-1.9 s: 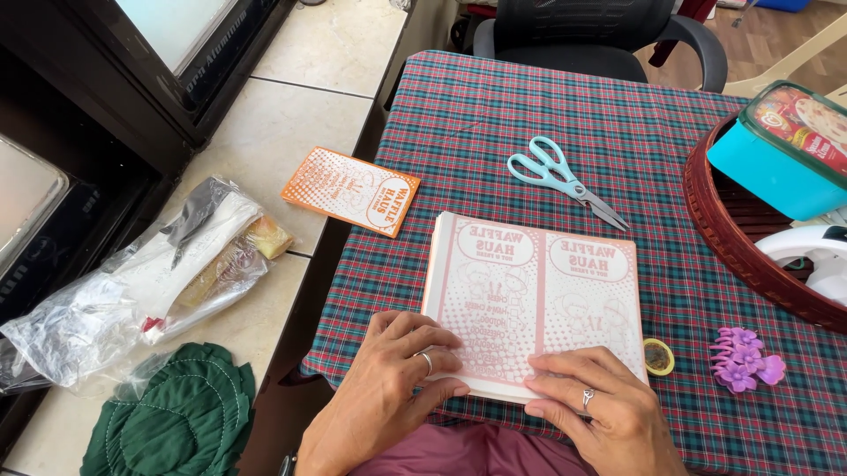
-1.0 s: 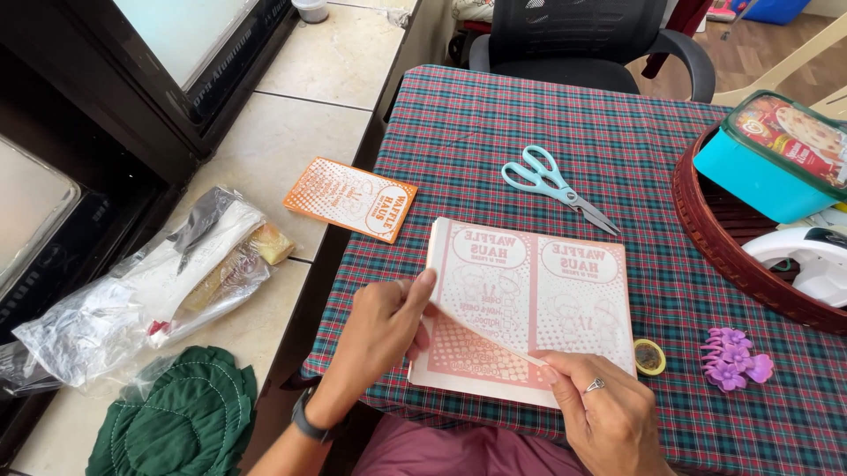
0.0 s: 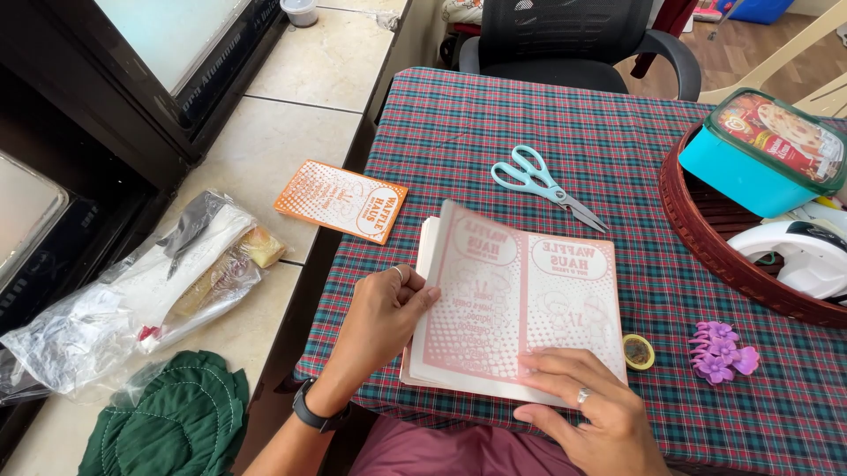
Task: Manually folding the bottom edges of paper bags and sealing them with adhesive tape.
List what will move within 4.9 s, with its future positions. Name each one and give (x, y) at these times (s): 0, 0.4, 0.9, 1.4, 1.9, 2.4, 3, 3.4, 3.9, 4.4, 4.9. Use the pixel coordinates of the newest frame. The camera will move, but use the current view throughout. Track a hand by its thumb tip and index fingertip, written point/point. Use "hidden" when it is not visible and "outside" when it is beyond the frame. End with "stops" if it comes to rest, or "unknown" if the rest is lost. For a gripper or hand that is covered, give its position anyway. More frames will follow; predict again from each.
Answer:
printed Waffle Haus paper sheet: (523, 308) (575, 280) (575, 268) (570, 276) (570, 275) (571, 275) (573, 277) (567, 271) (568, 279) (545, 264) (527, 292)
left hand: (437, 289)/(421, 309) (439, 281)/(423, 289) (475, 300)/(456, 294) (480, 304)/(474, 283) (486, 299)/(475, 281) (492, 302)/(481, 276) (488, 297)/(478, 280) (485, 293)/(478, 273) (483, 287)/(475, 277) (476, 281)/(413, 220) (499, 365)/(502, 360)
right hand: (519, 409)/(523, 380) (643, 324)/(673, 289) (622, 333)/(661, 322) (605, 338)/(634, 333) (604, 328)/(630, 311) (603, 326)/(625, 315) (598, 321)/(627, 301) (598, 316)/(639, 285) (600, 327)/(615, 309) (607, 326)/(611, 294) (605, 336)/(615, 304)

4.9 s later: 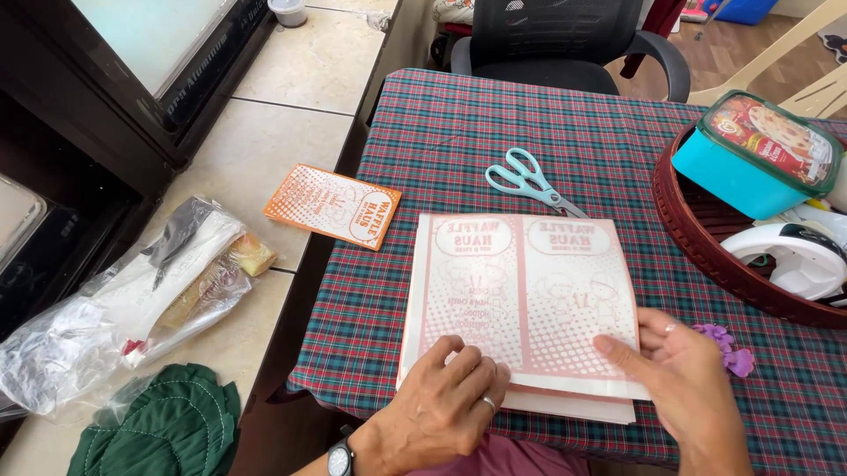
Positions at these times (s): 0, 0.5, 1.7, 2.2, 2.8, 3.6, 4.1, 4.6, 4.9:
left hand: (497, 376)/(499, 370) (494, 376)/(493, 382) (434, 370)/(425, 366) (433, 357)/(411, 373) (432, 361)/(409, 372) (451, 391)/(443, 401) (460, 398)/(473, 375) (456, 393)/(493, 370) (461, 390)/(516, 374)
right hand: (601, 341)/(610, 308) (526, 383)/(528, 375) (520, 384)/(527, 375) (523, 377)/(530, 372) (523, 379)/(528, 373) (522, 385)/(528, 380) (520, 380)/(529, 379) (548, 382)/(552, 379) (543, 381)/(549, 377)

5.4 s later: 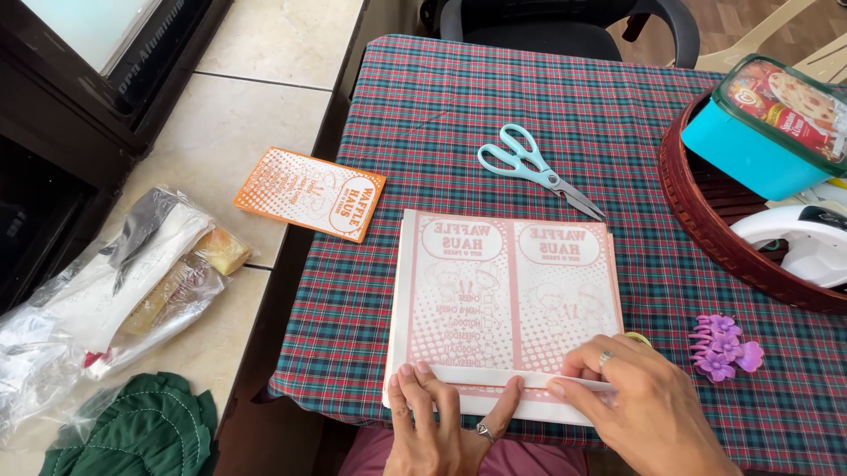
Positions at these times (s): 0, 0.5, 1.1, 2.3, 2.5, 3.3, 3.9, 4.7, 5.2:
small round yellow cap: (637, 342) (637, 342) (637, 342) (637, 342) (637, 342) (546, 395) (552, 390) (515, 380) (517, 382)
left hand: (452, 384)/(522, 378) (475, 389)/(516, 377) (465, 385)/(517, 372) (469, 392)/(514, 376) (467, 395)/(513, 374) (480, 389)/(511, 373) (474, 398)/(510, 375) (462, 418)/(477, 379) (488, 428)/(457, 376)
right hand: (558, 387)/(570, 384) (571, 385)/(577, 383) (608, 384)/(616, 371) (585, 384)/(601, 376) (612, 379)/(617, 362) (551, 412)/(549, 382) (557, 412)/(550, 384) (513, 401)/(507, 376) (505, 403)/(505, 354)

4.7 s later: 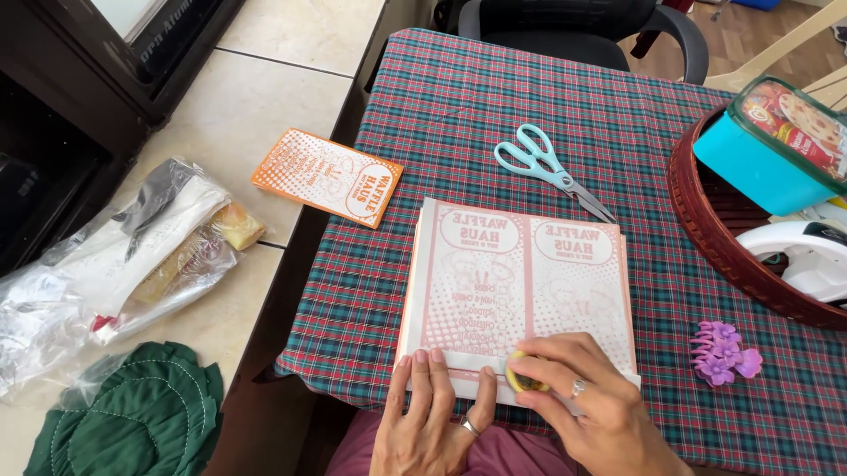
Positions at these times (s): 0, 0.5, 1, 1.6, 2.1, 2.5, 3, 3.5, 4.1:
small round yellow cap: (527, 372) (529, 373) (468, 369) (484, 367) (471, 359) (482, 363) (496, 368) (512, 375) (597, 360)
left hand: (472, 405)/(488, 369) (494, 418)/(465, 367) (498, 443)/(464, 364) (498, 377)/(480, 362) (471, 380)/(468, 361) (466, 382)/(464, 359) (491, 392)/(488, 366) (508, 401)/(511, 380) (518, 416)/(484, 351)
right hand: (522, 393)/(517, 368) (513, 395)/(516, 346) (465, 386)/(470, 342) (521, 383)/(516, 371) (523, 386)/(517, 372) (526, 392)/(519, 374) (527, 392)/(520, 377) (534, 422)/(532, 374) (591, 368)/(597, 366)

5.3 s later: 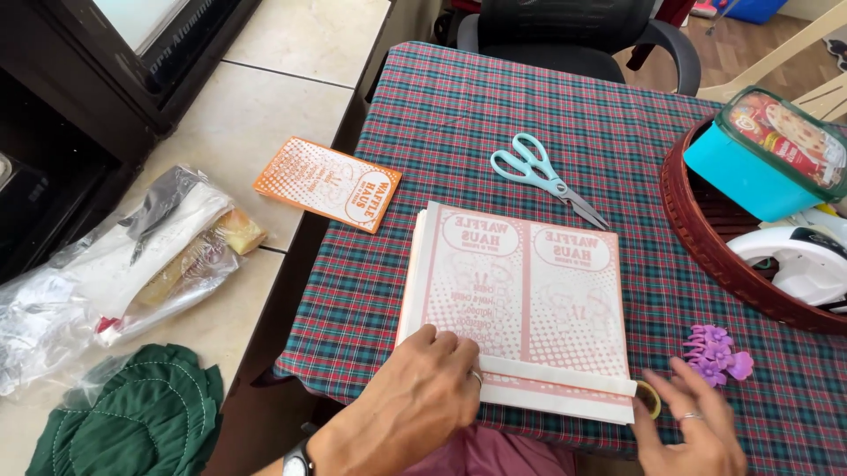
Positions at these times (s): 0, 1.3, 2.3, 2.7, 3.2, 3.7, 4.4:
printed Waffle Haus paper sheet: (525, 300) (492, 273) (505, 277) stops
left hand: (460, 366)/(448, 400) (485, 355)/(487, 341) (554, 373)/(535, 379) (556, 367)/(527, 369) (553, 369)/(526, 368) (551, 368)/(524, 368) (554, 373)/(536, 359)
right hand: (635, 399)/(648, 371) (574, 388)/(576, 380) (581, 392)/(580, 379) (592, 386)/(591, 385) (589, 387)/(588, 388) (585, 388)/(591, 392) (610, 412)/(587, 405)

